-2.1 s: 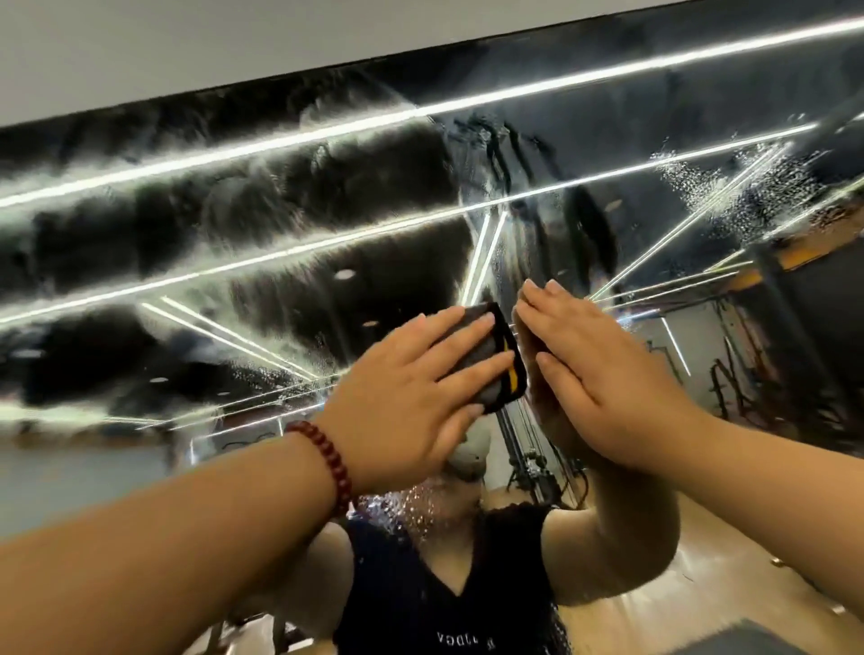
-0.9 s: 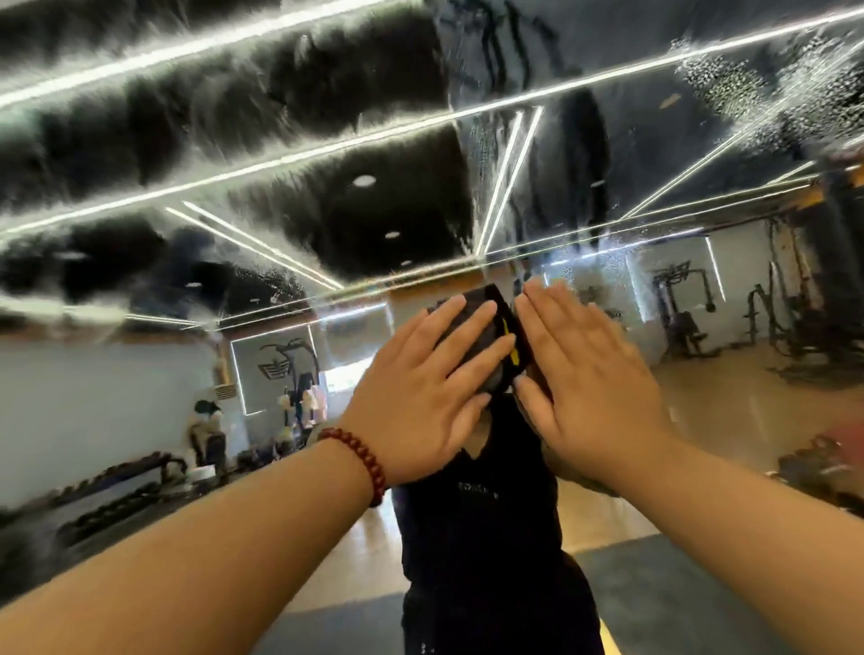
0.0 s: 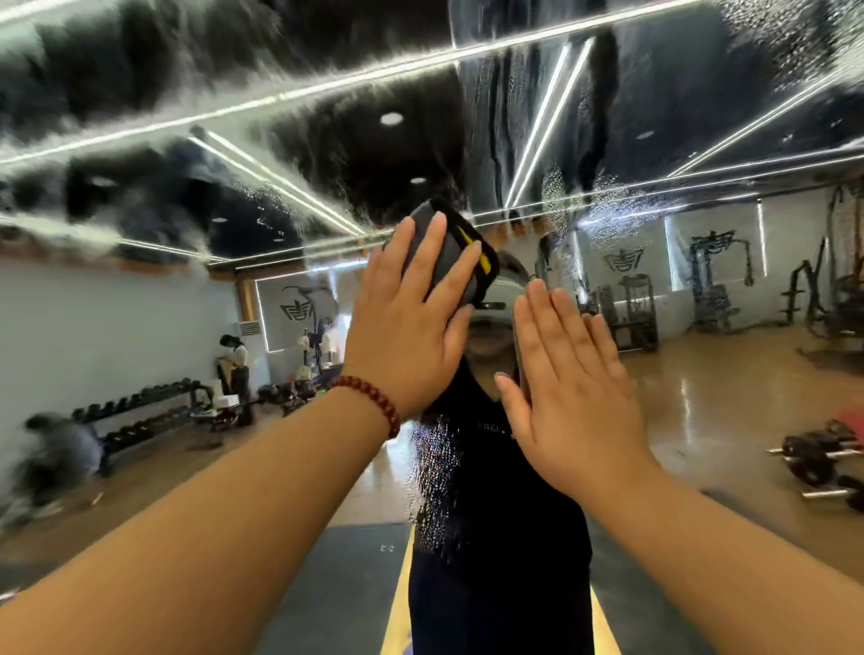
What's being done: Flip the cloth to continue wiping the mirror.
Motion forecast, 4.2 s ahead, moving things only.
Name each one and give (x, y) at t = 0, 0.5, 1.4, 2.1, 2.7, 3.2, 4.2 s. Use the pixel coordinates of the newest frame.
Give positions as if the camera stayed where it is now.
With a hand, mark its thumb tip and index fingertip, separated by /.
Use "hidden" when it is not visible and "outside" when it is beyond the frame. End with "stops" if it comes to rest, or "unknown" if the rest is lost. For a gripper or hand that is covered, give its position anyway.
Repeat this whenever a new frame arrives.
gray and yellow cloth: (443, 257) (436, 245) (453, 422) (464, 547) (475, 610) outside (486, 640)
left hand: (464, 301)/(464, 240) (457, 286)/(454, 228) (481, 462)/(492, 403) (484, 588)/(504, 530) (500, 651)/(513, 593) outside/(511, 634) outside/(506, 624)
right hand: (507, 368)/(533, 293) (502, 409)/(532, 332) (506, 475)/(534, 397) (526, 568)/(541, 475) outside/(545, 563) outside/(552, 606) outside

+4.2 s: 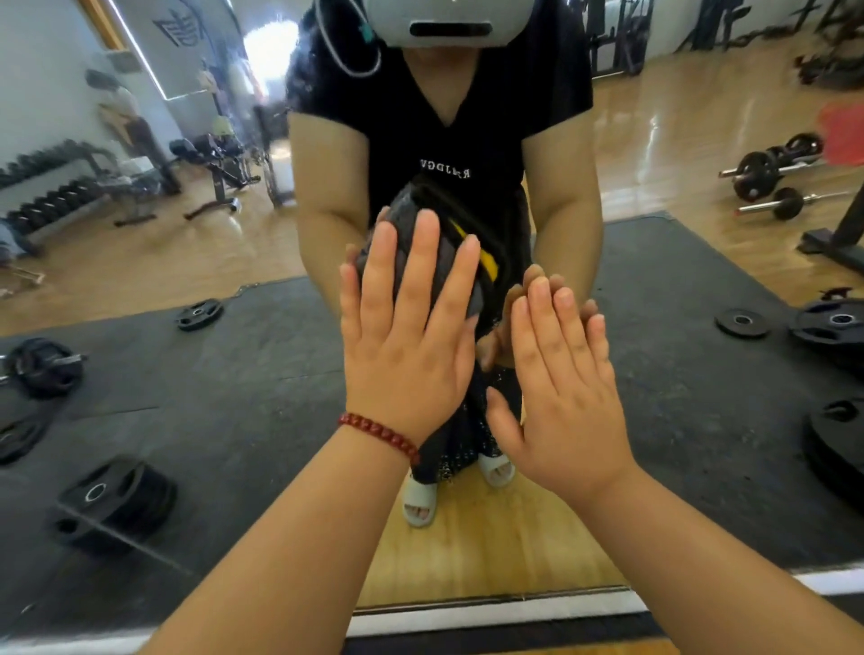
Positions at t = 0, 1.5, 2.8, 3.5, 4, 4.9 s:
gray and yellow cloth: (429, 257) (456, 429) (453, 434) (456, 446) (461, 461) (469, 501)
left hand: (463, 298)/(457, 229) (474, 455)/(485, 420) (468, 460)/(479, 423) (476, 466)/(478, 433) (480, 477)/(482, 444) (484, 520)/(493, 496)
right hand: (497, 375)/(529, 287) (501, 431)/(516, 383) (502, 480)/(525, 446) (502, 491)/(525, 462) (506, 496)/(527, 468) (507, 519)/(526, 489)

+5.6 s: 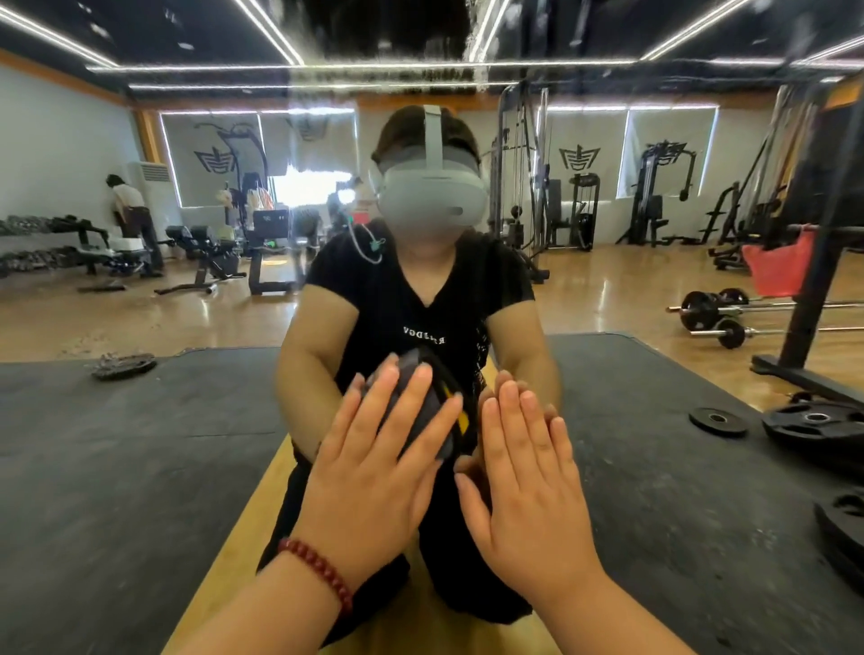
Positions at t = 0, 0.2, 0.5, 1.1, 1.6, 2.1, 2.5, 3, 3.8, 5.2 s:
gray and yellow cloth: (410, 405) (418, 351) (404, 472) (401, 477) (396, 537) (395, 607) (403, 619) outside (357, 609) (294, 602)
left hand: (434, 449)/(450, 382) (439, 398)/(445, 327) (420, 521)/(443, 455) (424, 519)/(437, 459) (407, 575)/(430, 520) (401, 642)/(427, 596) (413, 649)/(429, 612) outside/(423, 641) outside/(262, 618) (231, 646)/(206, 600)
right hand: (464, 463)/(495, 386) (459, 465)/(495, 390) (463, 501)/(488, 425) (454, 544)/(479, 471) (447, 580)/(470, 509) (444, 643)/(476, 573) outside/(475, 603) outside/(475, 609) (358, 645)/(370, 590) (278, 621)/(265, 585)

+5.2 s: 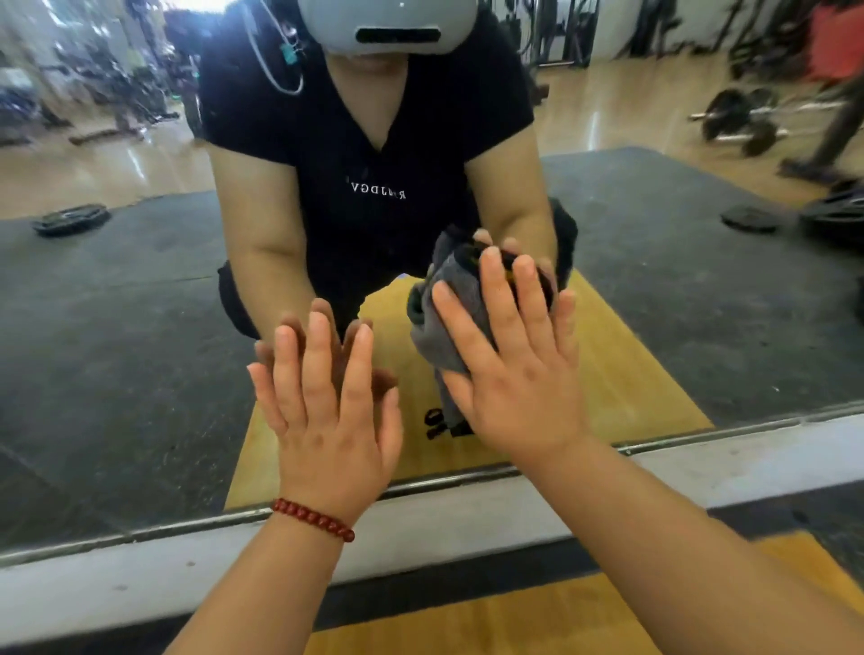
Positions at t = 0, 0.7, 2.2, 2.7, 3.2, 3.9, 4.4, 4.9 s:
gray and yellow cloth: (478, 308) (525, 296) outside outside outside hidden hidden hidden
left hand: (386, 378)/(353, 317) (377, 272)/(352, 163) outside outside outside unknown
right hand: (445, 343)/(446, 280) (468, 338)/(482, 251) outside outside unknown

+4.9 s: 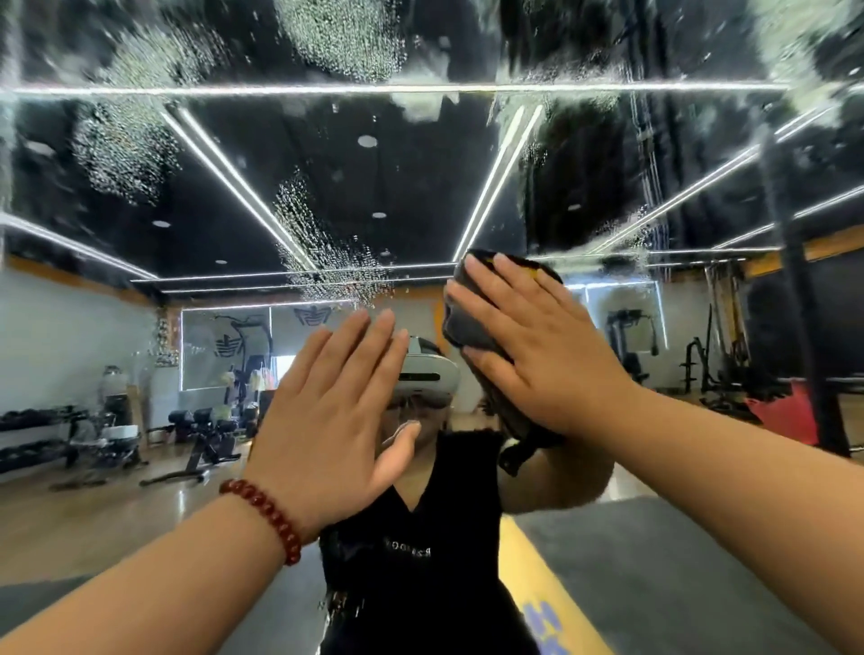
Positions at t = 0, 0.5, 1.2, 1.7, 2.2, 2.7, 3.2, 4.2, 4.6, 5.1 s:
gray and yellow cloth: (505, 327) (505, 276) (458, 242) (395, 245) (313, 246) (289, 288) (350, 208) (395, 68) (438, 33) outside
left hand: (410, 422)/(388, 338) (380, 361)/(367, 284) (335, 273)/(325, 211) (254, 269)/(253, 196) (212, 287)/(220, 203) (207, 291)/(215, 207) (209, 268)/(220, 213) (281, 71)/(261, 2) (291, 60)/(262, 20) (299, 9)/outside
right hand: (468, 344)/(454, 283) (469, 290)/(454, 231) (420, 257)/(403, 201) (357, 261)/(341, 203) (282, 267)/(257, 218) (275, 321)/(238, 271) (317, 184)/(333, 137) (364, 36)/outside outside outside

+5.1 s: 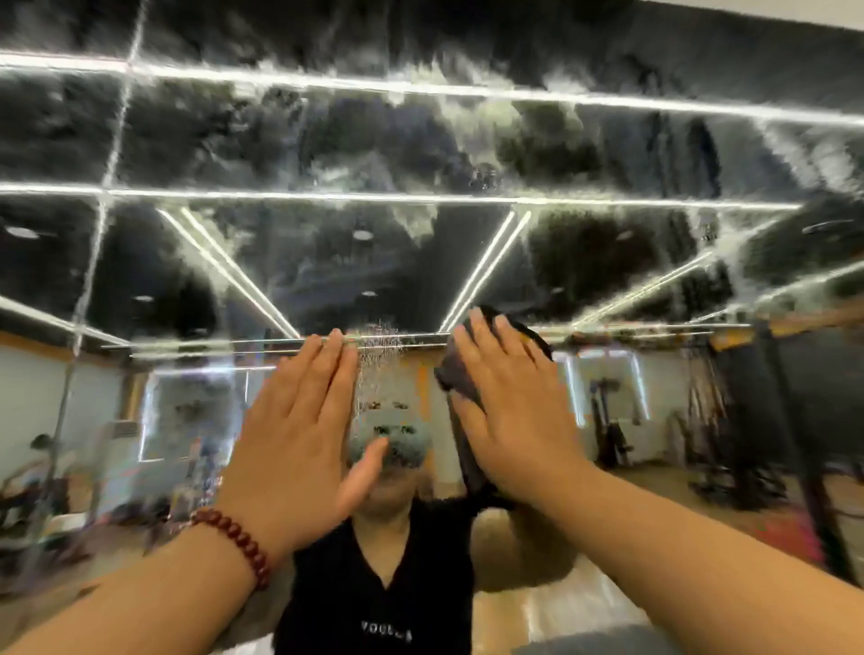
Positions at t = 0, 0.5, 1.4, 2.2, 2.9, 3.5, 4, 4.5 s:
gray and yellow cloth: (491, 384) (457, 316) (388, 305) (386, 199) (254, 294) (233, 279) (174, 300) (170, 377)
left hand: (382, 436)/(344, 356) (358, 366)/(329, 289) (291, 291)/(278, 223) (226, 295)/(233, 217) (152, 280)/(158, 207) (121, 263)/(121, 197) (78, 273)/(89, 207) (83, 291)/(109, 225)
right hand: (458, 388)/(461, 323) (430, 343)/(417, 284) (382, 335)/(338, 294) (353, 197)/(344, 159) (253, 325)/(202, 296) (225, 299)/(181, 266) (165, 327)/(118, 300) (167, 404)/(111, 371)

